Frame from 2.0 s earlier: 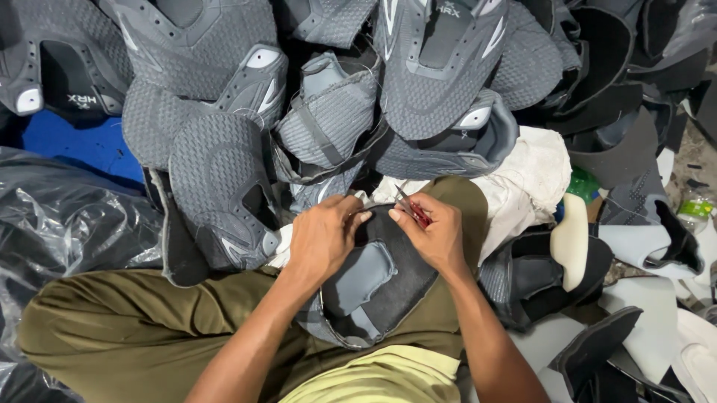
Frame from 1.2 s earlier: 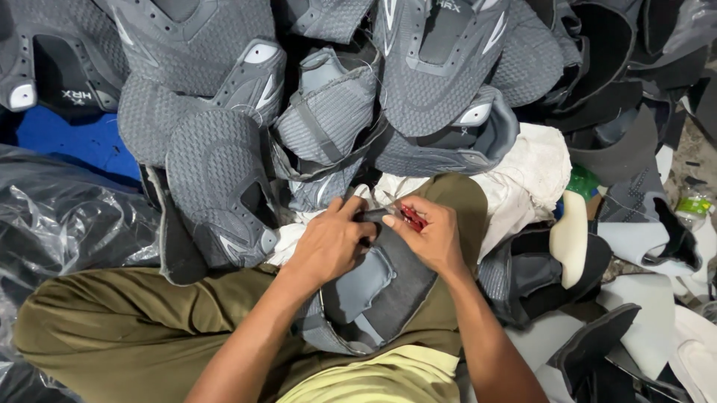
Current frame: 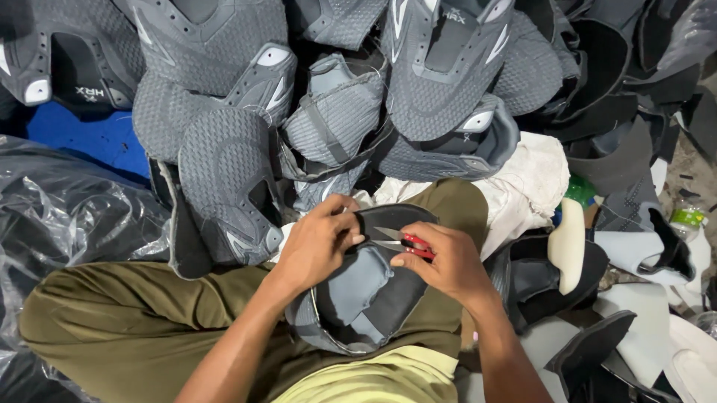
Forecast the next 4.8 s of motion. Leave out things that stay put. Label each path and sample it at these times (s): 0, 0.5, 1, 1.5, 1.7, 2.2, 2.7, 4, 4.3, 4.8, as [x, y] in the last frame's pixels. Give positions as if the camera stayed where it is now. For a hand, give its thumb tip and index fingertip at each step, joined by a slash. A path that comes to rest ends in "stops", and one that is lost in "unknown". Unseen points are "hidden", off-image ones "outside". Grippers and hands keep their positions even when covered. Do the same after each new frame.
red-handled thread snips: [408, 243] [397, 250] [394, 252] [390, 254] [393, 253] [393, 253] [394, 251] [397, 261] [398, 264] [388, 261]
right hand: [391, 263]/[405, 237] [385, 264]/[397, 237] [383, 264]/[396, 242] [380, 267]/[394, 246] [383, 267]/[397, 247] [382, 266]/[398, 246] [381, 265]/[399, 246] [390, 273]/[404, 257] [392, 274]/[407, 261] [375, 275]/[389, 257]

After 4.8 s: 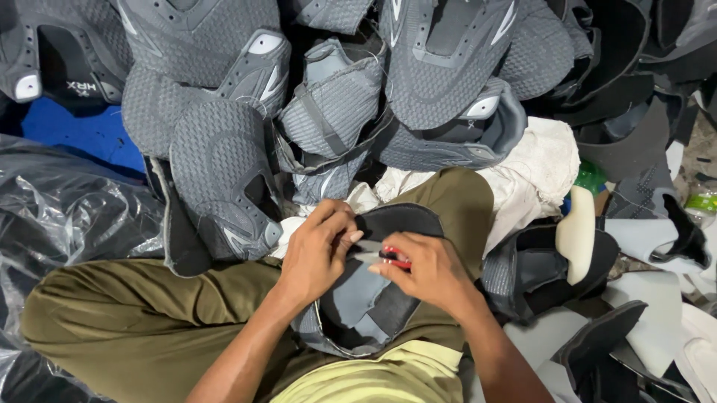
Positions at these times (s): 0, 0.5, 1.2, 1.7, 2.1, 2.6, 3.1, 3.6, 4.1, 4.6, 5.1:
gray shoe upper with black lining: [364, 284] [362, 284] [356, 276] [373, 233] [366, 243] [348, 232] [352, 240] [359, 241] [369, 243] [365, 229] [366, 226]
red-handled thread snips: [387, 256] [386, 244] [423, 229] [449, 218] [442, 225] [431, 222] [433, 225] [434, 225] [437, 220] [436, 219] [431, 215]
left hand: [357, 234]/[350, 231] [340, 220]/[334, 221] [316, 233]/[325, 222] [317, 224]/[306, 207] [342, 201]/[341, 183] [155, 162]/[163, 159] [286, 217]/[280, 201] [334, 237]/[314, 187] [356, 232]/[341, 213] [365, 231]/[357, 215] [353, 230]/[354, 210]
right hand: [373, 271]/[388, 252] [374, 258]/[391, 240] [436, 237]/[435, 236] [429, 222]/[443, 228] [410, 227]/[435, 246] [402, 225]/[420, 240] [404, 227]/[415, 235] [405, 229]/[412, 233] [405, 225]/[410, 222] [402, 223]/[407, 225] [398, 222]/[396, 217]

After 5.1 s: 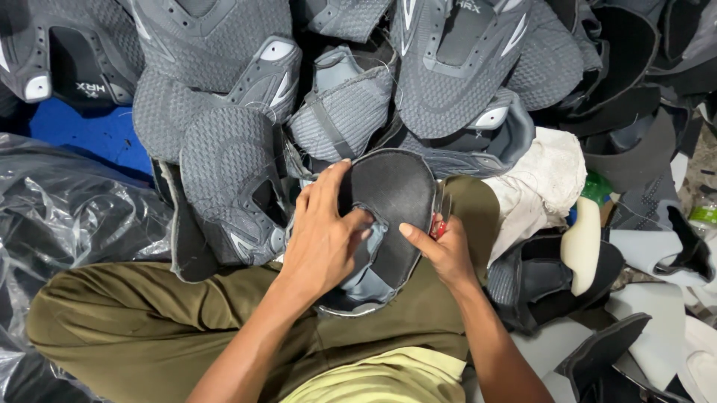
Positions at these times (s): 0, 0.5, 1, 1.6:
red-handled thread snips: [439, 223] [436, 222] [449, 218] [426, 241]
right hand: [406, 229]/[404, 224] [405, 227]/[407, 231] [426, 226]/[439, 217] [408, 254]/[424, 226]

